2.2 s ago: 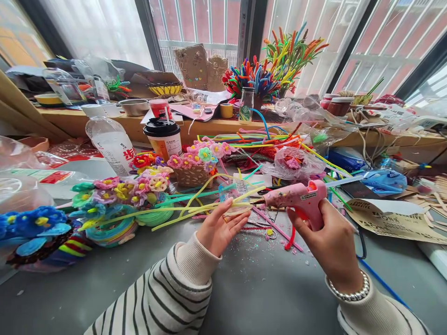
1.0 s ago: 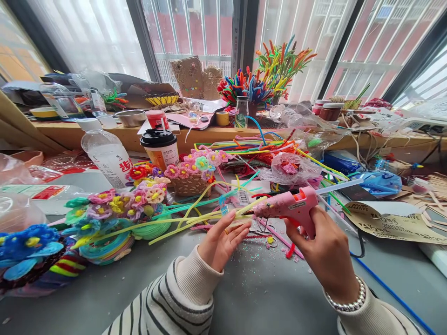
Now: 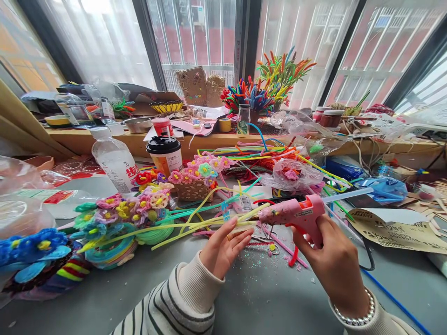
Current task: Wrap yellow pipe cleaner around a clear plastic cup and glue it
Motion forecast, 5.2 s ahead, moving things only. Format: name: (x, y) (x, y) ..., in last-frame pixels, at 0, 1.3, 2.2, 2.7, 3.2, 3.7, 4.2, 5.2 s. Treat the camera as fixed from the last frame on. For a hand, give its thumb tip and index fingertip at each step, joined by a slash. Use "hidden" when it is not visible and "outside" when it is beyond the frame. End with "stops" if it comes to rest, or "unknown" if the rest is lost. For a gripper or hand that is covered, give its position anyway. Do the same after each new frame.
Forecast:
pink hot glue gun: (299, 214) (307, 215) (309, 214) (316, 216) (320, 216) stops
left hand: (235, 219)/(240, 219) (236, 219)/(245, 219) (235, 219)/(244, 219) (233, 220)/(245, 217) (234, 221)/(246, 218) (232, 221)/(247, 216) (230, 221)/(248, 217) (231, 219)/(248, 212)
right hand: (295, 226)/(305, 227) (305, 228)/(313, 232) (307, 228)/(317, 234) (312, 229)/(323, 237) (314, 231)/(324, 239) (317, 231)/(324, 237) (318, 230)/(325, 236) (322, 229)/(328, 238)

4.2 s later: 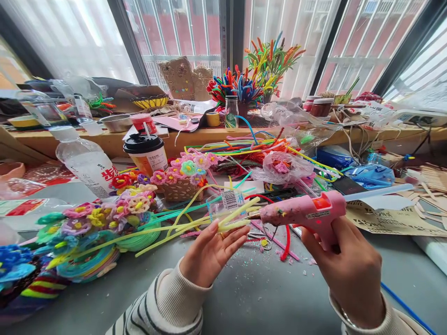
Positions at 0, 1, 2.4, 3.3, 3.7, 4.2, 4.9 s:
pink hot glue gun: (312, 210) (311, 211) (312, 211) (318, 203) (326, 209) (330, 221) hidden
left hand: (217, 222)/(237, 216) (217, 221)/(237, 211) (212, 223)/(238, 219) (210, 221)/(237, 213) (209, 216)/(230, 209) (211, 216)/(229, 210) (217, 225)/(233, 214)
right hand: (307, 226)/(315, 232) (312, 225)/(318, 234) (313, 226)/(322, 239) (305, 217)/(323, 219) (324, 222)/(334, 224) (328, 228)/(338, 230) (282, 207)/(274, 198)

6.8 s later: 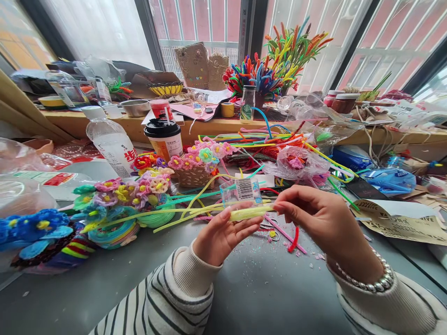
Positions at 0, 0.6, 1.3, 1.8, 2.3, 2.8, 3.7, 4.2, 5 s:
clear plastic cup: (242, 198) (241, 198) (241, 197) (242, 198) (247, 204) (253, 208) (251, 208) (259, 208) (262, 212)
yellow pipe cleaner: (247, 214) (248, 215) (245, 215) (246, 216) (248, 224) (249, 230) (235, 209) (243, 210) (250, 214)
left hand: (230, 209)/(251, 205) (228, 211)/(252, 204) (225, 209)/(253, 206) (225, 210)/(256, 208) (224, 213)/(258, 213) (226, 210)/(260, 218) (255, 232)/(243, 197) (260, 234)/(239, 195) (261, 236)/(243, 199)
right hand: (274, 205)/(276, 209) (272, 206)/(275, 211) (268, 206)/(270, 213) (267, 209)/(270, 214) (268, 220)/(277, 203) (266, 245)/(273, 222) (250, 228)/(268, 221) (250, 228)/(262, 217) (259, 222)/(244, 214)

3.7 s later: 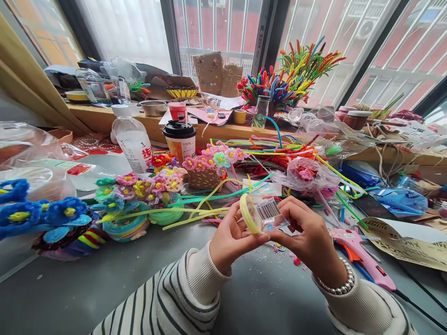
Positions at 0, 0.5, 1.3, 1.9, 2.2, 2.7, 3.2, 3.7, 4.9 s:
clear plastic cup: (264, 214) (271, 215) (274, 219) (275, 220) (276, 220) (278, 219) (278, 217) stops
yellow pipe cleaner: (248, 214) (255, 216) (261, 220) (264, 222) (264, 222) (266, 221) stops
right hand: (263, 234)/(279, 229) (262, 234)/(273, 225) (271, 229)/(256, 220) (270, 225)/(257, 216) (270, 223)/(260, 221) (273, 227)/(259, 218) (274, 230)/(261, 220) (275, 231)/(268, 230) (275, 227)/(265, 220)

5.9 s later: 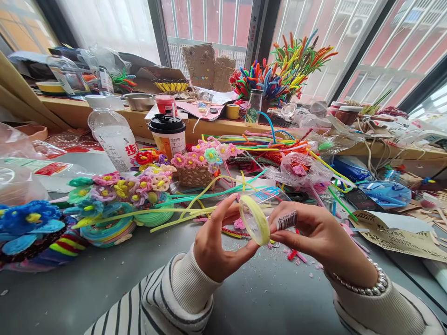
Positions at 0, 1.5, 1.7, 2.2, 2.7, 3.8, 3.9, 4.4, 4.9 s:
clear plastic cup: (271, 211) (259, 218) (259, 219) (243, 212) (235, 211) (258, 205) (257, 205) (257, 202) (254, 209)
yellow pipe cleaner: (258, 220) (250, 238) (251, 240) (239, 234) (232, 232) (246, 212) (245, 212) (245, 208) (242, 217)
left hand: (255, 240)/(239, 197) (233, 226)/(236, 228) (235, 227)/(239, 236) (241, 228)/(225, 224) (236, 226)/(215, 220) (252, 230)/(244, 216) (252, 231)/(244, 216) (253, 230)/(241, 203) (249, 219)/(238, 198)
right hand: (273, 238)/(271, 235) (287, 229)/(287, 229) (285, 227)/(284, 223) (278, 229)/(270, 197) (261, 251)/(263, 196) (264, 219)/(263, 229) (265, 219)/(262, 229) (265, 217)/(261, 224) (264, 224)/(262, 230)

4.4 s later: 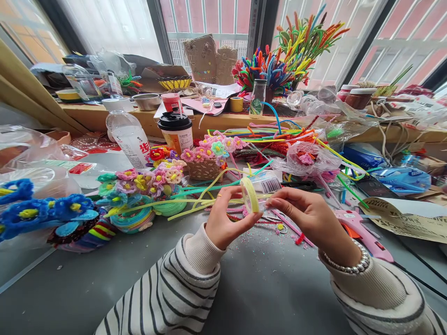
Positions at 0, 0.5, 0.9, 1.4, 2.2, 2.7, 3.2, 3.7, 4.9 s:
pink hot glue gun: (359, 229) (359, 229) (359, 229) (359, 229) (347, 220) (345, 217) (338, 184) (324, 192) (314, 193)
clear plastic cup: (263, 190) (261, 197) (261, 195) (256, 191) (236, 181) (234, 180) (238, 182) (231, 171) (256, 156)
yellow pipe cleaner: (251, 195) (249, 204) (254, 208) (250, 205) (235, 192) (234, 193) (236, 193) (233, 183) (257, 168)
blue pipe cleaner: hidden hidden hidden hidden (373, 255) (373, 255) (346, 215) (339, 221) (329, 219)
left hand: (259, 215)/(247, 192) (255, 205)/(245, 188) (255, 207)/(253, 194) (248, 198)/(251, 193) (225, 187)/(229, 187) (227, 188)/(228, 188) (227, 187)/(231, 190) (222, 179)/(228, 180) (250, 166)/(249, 168)
right hand: (270, 203)/(267, 210) (270, 209)/(268, 215) (277, 197)/(272, 205) (282, 191)/(276, 186) (347, 227)/(357, 226) (349, 223)/(353, 224) (336, 195)/(343, 187) (325, 202)/(323, 199) (315, 204)/(312, 201)

